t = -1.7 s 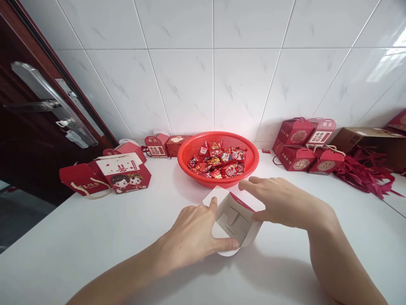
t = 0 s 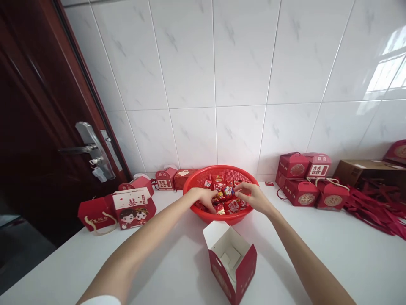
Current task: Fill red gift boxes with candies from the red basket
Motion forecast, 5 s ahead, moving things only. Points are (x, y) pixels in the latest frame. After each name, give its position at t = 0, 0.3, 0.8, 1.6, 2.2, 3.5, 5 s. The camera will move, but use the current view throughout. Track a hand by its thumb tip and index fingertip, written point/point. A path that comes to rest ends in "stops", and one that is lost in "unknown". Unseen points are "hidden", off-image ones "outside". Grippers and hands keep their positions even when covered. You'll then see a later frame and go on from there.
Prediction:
bunch of dark red candy packets: hidden hidden hidden (232, 188) (240, 187) (245, 181) (248, 187)
left hand: (214, 217)/(218, 198) (214, 209)/(221, 194) (217, 199)/(220, 183) (231, 178)/(231, 181) (224, 198)/(225, 193) (230, 183)/(225, 184) (222, 181)/(217, 179)
right hand: (236, 192)/(235, 192) (234, 195)/(234, 195) (235, 193)/(234, 193) (230, 190)/(235, 192) (236, 184)/(240, 185) (239, 177)/(239, 181) (238, 186)/(238, 186)

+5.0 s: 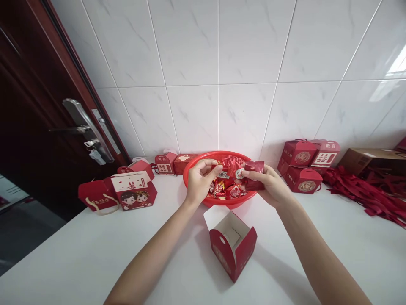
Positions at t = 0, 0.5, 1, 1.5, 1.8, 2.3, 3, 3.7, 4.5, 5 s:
red gift box with gold emblem: (232, 244) (232, 244) (232, 244) (232, 244) (232, 244) (232, 244) (232, 247) (231, 247) (243, 248) (244, 241)
bunch of dark red candy packets: (251, 174) (250, 174) (253, 176) (252, 179) (268, 174) (259, 182) (237, 216) (239, 226) (249, 232) (247, 229)
bunch of small red and white candies: (219, 173) (223, 176) (230, 184) (226, 191) (228, 211) hidden hidden hidden hidden hidden
left hand: (224, 166)/(218, 165) (226, 172)/(218, 174) (229, 185)/(223, 180) (234, 190)/(234, 181) (229, 206)/(235, 205) (228, 236)/(227, 237) (216, 262)/(226, 234) (217, 261)/(232, 228) (244, 271)/(232, 281) (258, 273)/(236, 285)
right hand: (241, 172)/(240, 172) (241, 169)/(240, 170) (243, 172)/(242, 174) (240, 177)/(243, 177) (252, 172)/(256, 168) (246, 189)/(247, 180) (237, 224)/(233, 225) (238, 234)/(235, 231) (256, 250)/(248, 239) (254, 241)/(242, 233)

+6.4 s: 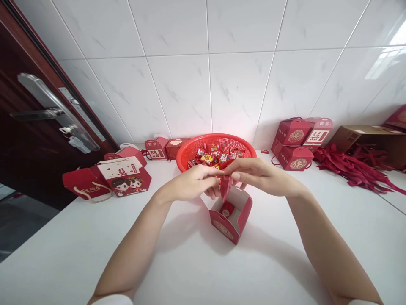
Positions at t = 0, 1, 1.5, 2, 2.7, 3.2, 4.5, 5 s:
red gift box with gold emblem: (231, 215) (235, 218) (230, 221) (231, 226) (229, 225) (227, 223) (235, 214) (347, 175)
bunch of dark red candy packets: (226, 191) (229, 215) (229, 215) (229, 215) hidden hidden hidden hidden
left hand: (223, 183)/(228, 189) (234, 228)/(235, 225) (216, 232)/(221, 201) (226, 248)/(227, 228) (226, 220)/(220, 210) (227, 218)/(219, 212) (239, 212)/(224, 208) (228, 174)/(222, 181)

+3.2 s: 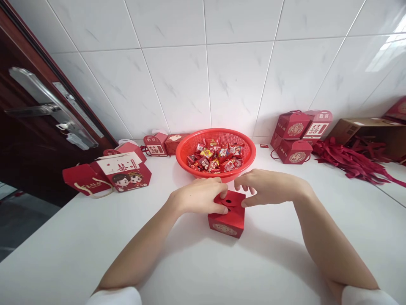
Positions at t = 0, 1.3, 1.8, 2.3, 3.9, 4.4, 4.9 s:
red gift box with gold emblem: (227, 214) (235, 206) (347, 166) (319, 153) (323, 151) stops
red gift box with tan rope handle: (86, 179) (86, 179) (86, 179) (86, 179) (86, 179) (74, 162) (55, 136)
left hand: (227, 210)/(219, 204) (238, 203)/(224, 200) (227, 167)/(222, 174) (224, 167)/(215, 177) (75, 148)/(67, 152) unknown
right hand: (244, 204)/(239, 196) (237, 210)/(237, 193) (341, 159)/(352, 156) (311, 147)/(317, 143) (201, 259)/(210, 264) (199, 254)/(210, 258) (215, 216)/(222, 225)

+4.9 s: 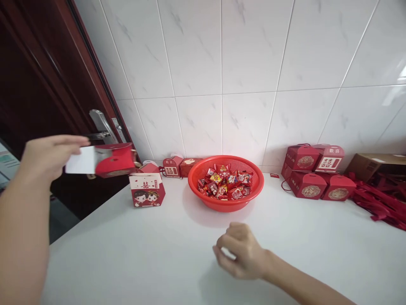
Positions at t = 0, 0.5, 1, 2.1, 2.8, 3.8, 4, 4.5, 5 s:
red gift box with tan rope handle: (111, 160) (225, 250) (225, 250) (232, 252) (230, 267) (228, 244) (229, 245) (233, 244) (235, 248)
left hand: (94, 135)/(96, 140) (217, 204)/(226, 210) (217, 213)/(233, 224) (229, 227)/(225, 231) unknown
right hand: (220, 246)/(225, 258) (251, 218)/(245, 217) (235, 248)/(225, 240) (249, 227)/(237, 233) (253, 261)/(232, 252) (245, 252)/(251, 242) (245, 279)/(255, 245) (248, 267)/(264, 245) (249, 267)/(264, 248)

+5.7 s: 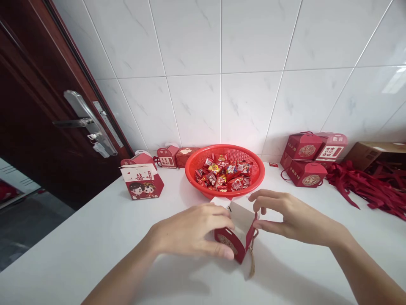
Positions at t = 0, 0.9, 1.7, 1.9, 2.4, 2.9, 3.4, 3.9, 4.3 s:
red gift box with tan rope handle: (235, 230) (234, 222) stops
small red wrapped candy: hidden hidden hidden hidden (220, 164) (218, 162) (223, 155) hidden hidden
left hand: (234, 253)/(234, 236) (210, 192)/(220, 169) (220, 180)/(223, 172) (220, 180)/(224, 175) (218, 173)/(219, 174) (216, 160)/(221, 157) (222, 155)/(226, 151) (233, 167)/(240, 163) (217, 177)/(218, 177)
right hand: (254, 221)/(255, 218) (232, 162)/(236, 168) (232, 162)/(236, 167) (232, 162)/(236, 167) (234, 163)/(238, 168) (233, 164)/(237, 168) (232, 162)/(234, 162) (243, 155)/(248, 158) (242, 157)/(247, 158)

